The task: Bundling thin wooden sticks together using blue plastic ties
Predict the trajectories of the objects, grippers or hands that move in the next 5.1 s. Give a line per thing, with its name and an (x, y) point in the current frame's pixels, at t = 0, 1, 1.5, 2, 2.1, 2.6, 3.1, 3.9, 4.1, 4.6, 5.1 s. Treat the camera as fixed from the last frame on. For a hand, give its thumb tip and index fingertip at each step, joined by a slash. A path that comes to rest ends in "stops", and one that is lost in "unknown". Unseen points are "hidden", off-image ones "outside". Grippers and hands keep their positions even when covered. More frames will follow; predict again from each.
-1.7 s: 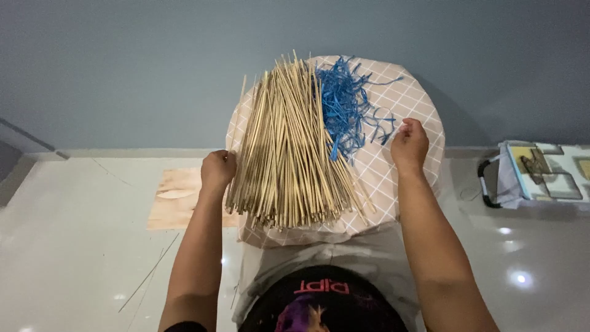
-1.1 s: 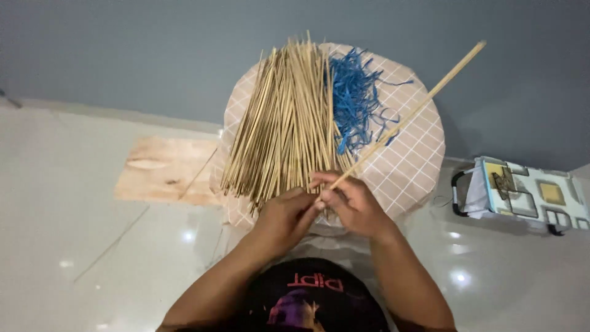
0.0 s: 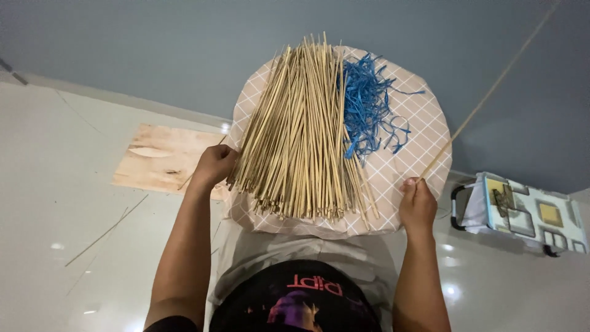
bundle of thin wooden sticks: (489, 94) (498, 108) (519, 134) (442, 139) (441, 141) (450, 130) (508, 154) (489, 116) (493, 121) (498, 122) (498, 122)
left hand: (236, 156)/(237, 161) (231, 149)/(229, 153) (237, 142)/(238, 148) (336, 213)/(340, 209) (336, 213)/(341, 212) (334, 212)/(338, 217) (293, 175)/(290, 168) (239, 167)/(241, 170) (236, 164)/(234, 168) (224, 152)/(224, 161) (232, 154)/(228, 160)
right hand: (411, 182)/(405, 186) (415, 185)/(407, 188) (425, 186)/(413, 186) (351, 197)/(341, 187) (354, 195)/(342, 194) (371, 199)/(357, 192) (458, 183)/(429, 179) (427, 163)/(413, 177) (429, 165)/(415, 179) stops

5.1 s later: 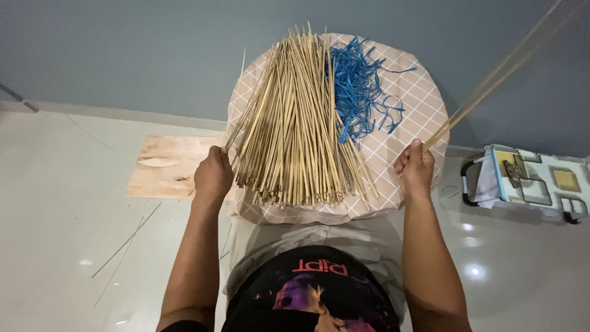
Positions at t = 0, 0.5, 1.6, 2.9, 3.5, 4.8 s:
bundle of thin wooden sticks: (487, 85) (488, 87) (471, 120) (472, 146) (481, 66) (453, 96)
left hand: (225, 152)/(223, 158) (220, 152)/(220, 158) (312, 191)/(319, 196) (333, 205)/(339, 199) (233, 150)/(230, 160) (302, 185)/(307, 182)
right hand: (422, 141)/(409, 154) (422, 142)/(409, 155) (360, 173)/(340, 169) (373, 174)/(358, 180) (416, 129)/(403, 146) (368, 157)/(354, 145)

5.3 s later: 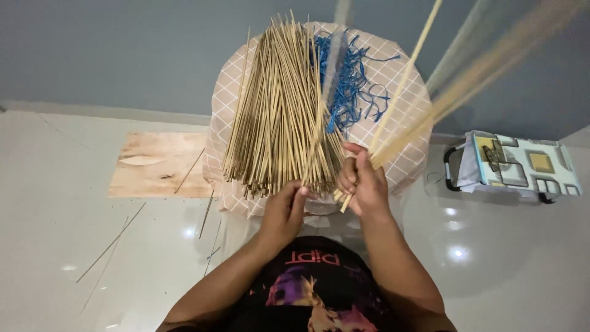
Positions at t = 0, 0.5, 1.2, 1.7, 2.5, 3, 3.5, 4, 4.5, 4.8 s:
bundle of thin wooden sticks: (447, 97) (421, 96) (449, 81) (346, 75) (240, 81) (231, 98) (188, 97) (180, 121) (187, 115) (193, 105)
left hand: (304, 192)/(311, 189) (310, 194)/(318, 189) (315, 199)/(315, 190) (360, 162)/(353, 125) (309, 137)/(308, 150) (291, 135)/(298, 156) (276, 134)/(284, 159) (272, 144)/(282, 170) (293, 152)/(301, 177) (291, 147)/(302, 176)
right hand: (367, 153)/(346, 146) (338, 162)/(327, 166) (390, 135)/(384, 153) (324, 181)/(324, 179) (312, 192)/(301, 193) (312, 184)/(308, 178) (312, 184)/(301, 181) (352, 175)/(335, 164) (338, 167)/(320, 162) (310, 190)/(304, 181)

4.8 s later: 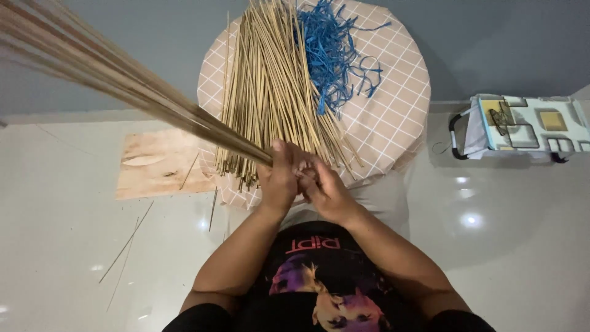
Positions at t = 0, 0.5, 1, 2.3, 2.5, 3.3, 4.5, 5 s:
bundle of thin wooden sticks: (166, 103) (173, 98) (179, 84) (222, 212) (227, 210) (255, 184) (260, 186) (233, 206)
blue plastic tie: hidden hidden hidden hidden hidden (341, 165) (314, 150) (320, 184)
left hand: (275, 135)/(291, 164) (282, 135)/(280, 156) (284, 150)/(282, 163) (286, 165)/(278, 175) (287, 160)/(283, 171) (301, 143)/(322, 131) (303, 152)/(314, 140) (317, 189)/(335, 172)
right hand: (301, 177)/(294, 168) (299, 181)/(301, 188) (306, 195)/(304, 204) (341, 81)/(339, 82) (355, 43)/(357, 45) (347, 167)/(340, 155) (340, 179)/(326, 172) (355, 174)/(351, 170)

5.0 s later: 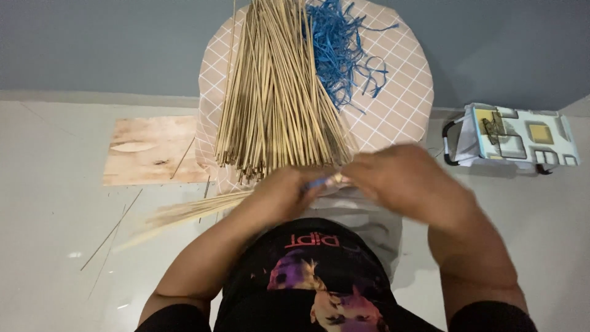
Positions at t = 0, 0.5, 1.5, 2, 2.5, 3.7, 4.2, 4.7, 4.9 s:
bundle of thin wooden sticks: (230, 200) (213, 208) (206, 213) (246, 100) (299, 83) (281, 124) (282, 125) (276, 124) (281, 116)
blue plastic tie: (320, 183) (295, 175) (301, 181) (328, 192) (337, 177) (324, 159) (330, 168) (329, 181) (331, 183)
left hand: (317, 188)/(335, 172) (289, 181)/(300, 158) (295, 187)/(306, 175) (330, 190)/(338, 181) (335, 191)/(347, 167) (323, 170)/(320, 166) (325, 178)/(325, 173) (319, 187)/(316, 177) (318, 188)/(318, 180)
right hand: (357, 174)/(352, 171) (310, 184)/(306, 179) (310, 184)/(312, 184) (328, 196)/(330, 202) (337, 181)/(335, 181) (328, 164)/(328, 159) (328, 167)/(325, 168) (323, 183)/(322, 174) (328, 177)/(323, 177)

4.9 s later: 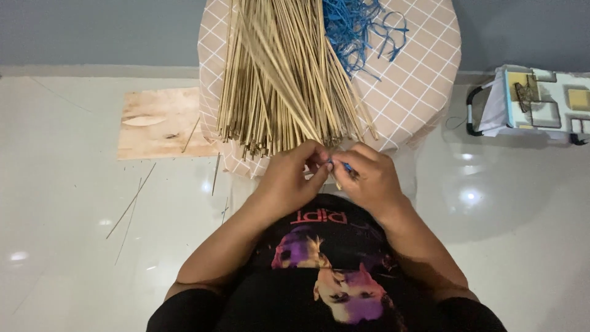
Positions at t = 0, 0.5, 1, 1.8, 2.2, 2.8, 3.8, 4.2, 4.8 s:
bundle of thin wooden sticks: (286, 92) (300, 84) (308, 89) (318, 77) (316, 69) (488, 41) (501, 26) (506, 23) (516, 22)
blue plastic tie: (339, 165) (332, 160) (329, 155) (339, 143) (341, 152) (329, 163) (397, 119) stops
left hand: (326, 171)/(326, 162) (322, 164)/(328, 154) (326, 155)/(326, 150) (315, 151)/(317, 146) (324, 152)/(323, 147) (350, 175)/(345, 138) (339, 176)/(343, 163) (332, 175)/(335, 162) (330, 177)/(336, 163)
right hand: (336, 159)/(331, 159) (338, 157)/(331, 156) (340, 155)/(330, 153) (367, 142)/(362, 139) (339, 167)/(340, 142) (348, 163)/(341, 156) (400, 104)/(408, 97) (404, 105)/(411, 97) (410, 105)/(417, 92)

